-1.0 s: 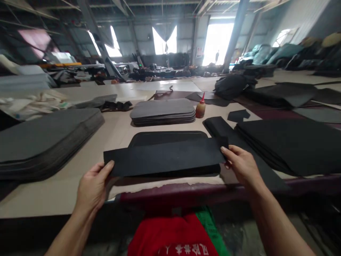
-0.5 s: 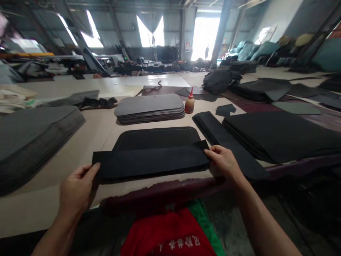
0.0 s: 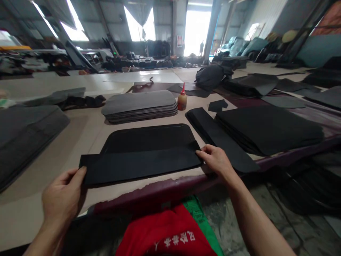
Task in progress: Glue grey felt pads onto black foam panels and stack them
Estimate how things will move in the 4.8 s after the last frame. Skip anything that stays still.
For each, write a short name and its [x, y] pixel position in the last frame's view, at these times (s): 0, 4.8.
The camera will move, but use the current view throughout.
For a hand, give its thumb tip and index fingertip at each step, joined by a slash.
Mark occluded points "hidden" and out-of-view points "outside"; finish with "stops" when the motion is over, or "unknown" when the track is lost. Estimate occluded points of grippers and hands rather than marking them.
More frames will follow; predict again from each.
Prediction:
long black fabric strip: [143, 165] [159, 167]
left hand: [85, 170]/[83, 173] [90, 172]/[90, 176]

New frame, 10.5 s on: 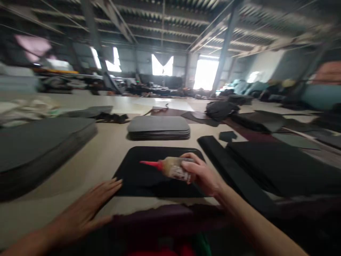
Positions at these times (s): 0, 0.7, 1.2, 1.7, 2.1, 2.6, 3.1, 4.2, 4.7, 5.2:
glue bottle with red nozzle: [175, 168] [161, 172] [153, 171] [143, 176] [139, 177] [133, 179] [130, 177] [158, 174] [192, 175] [234, 181]
right hand: [182, 164]/[180, 161] [167, 164]/[167, 164] [156, 170]/[159, 164] [144, 173]/[150, 168] [139, 182]/[146, 170] [131, 181]/[139, 171] [128, 178]/[136, 171] [158, 172]/[162, 166] [191, 174]/[193, 167] [233, 178]/[234, 173]

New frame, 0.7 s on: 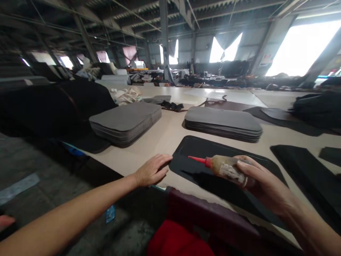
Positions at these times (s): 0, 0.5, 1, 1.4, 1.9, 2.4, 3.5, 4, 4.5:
glue bottle with red nozzle: [226, 169] [217, 164] [207, 164] [202, 164] [196, 163] [193, 160] [223, 169] [274, 190] outside
left hand: [167, 169]/[174, 159] [168, 172]/[176, 162] [169, 173]/[175, 164] [168, 172]/[174, 164] [168, 171]/[173, 167] [168, 170]/[173, 168] [168, 169]/[174, 166] [170, 170]/[174, 165] [169, 170]/[174, 163]
right hand: [239, 162]/[233, 162] [224, 165]/[223, 158] [211, 162]/[213, 160] [204, 169]/[209, 160] [195, 164]/[201, 158] [193, 161]/[199, 157] [224, 167]/[227, 162] [277, 189]/[276, 181] outside

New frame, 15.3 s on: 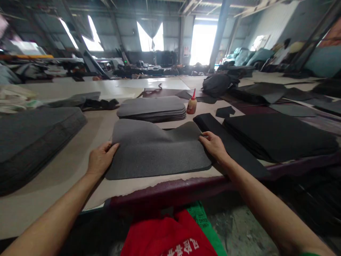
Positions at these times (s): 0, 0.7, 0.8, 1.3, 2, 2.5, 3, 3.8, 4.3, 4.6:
grey felt pad: [160, 151] [158, 152] [158, 152] [157, 152] [164, 155] [165, 155] [166, 154] [165, 154] [166, 155] [164, 153]
left hand: [119, 146]/[117, 147] [122, 147]/[117, 148] [122, 147]/[117, 148] [122, 147]/[118, 147] [114, 146]/[113, 142] [117, 150]/[114, 145] [117, 152]/[115, 144] [121, 150]/[127, 151] [137, 142]/[129, 143] [132, 142]/[129, 142]

